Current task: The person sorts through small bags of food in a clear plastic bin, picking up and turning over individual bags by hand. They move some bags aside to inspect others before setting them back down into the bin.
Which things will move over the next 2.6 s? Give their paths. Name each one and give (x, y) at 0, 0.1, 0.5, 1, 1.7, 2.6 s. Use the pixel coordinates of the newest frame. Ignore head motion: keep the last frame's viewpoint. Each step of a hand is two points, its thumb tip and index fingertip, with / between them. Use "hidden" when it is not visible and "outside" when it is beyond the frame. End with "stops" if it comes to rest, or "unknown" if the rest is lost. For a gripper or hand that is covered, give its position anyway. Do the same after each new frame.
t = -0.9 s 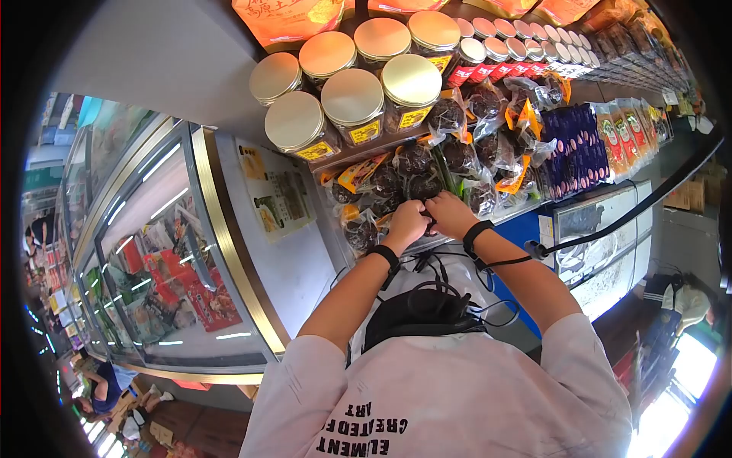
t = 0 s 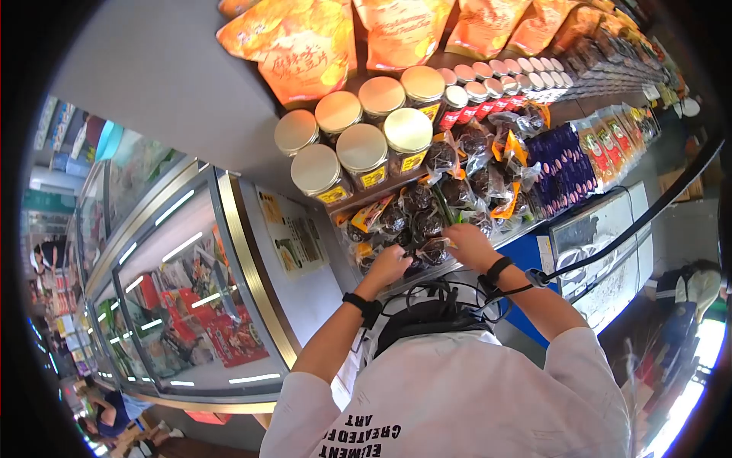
clear bag of dark round food with orange label: (517, 164) (517, 164) (517, 164) (516, 162) (492, 172) (424, 218)
left hand: (411, 260)/(404, 256) (407, 263)/(402, 258) (388, 266)/(387, 263) (377, 293)/(374, 290) (489, 204)/(459, 174) (477, 228)/(426, 203)
right hand: (450, 249)/(447, 237) (466, 238)/(466, 225) (538, 198)/(539, 192) (527, 178)/(531, 171) (538, 144)/(541, 141) (449, 188)/(448, 189)

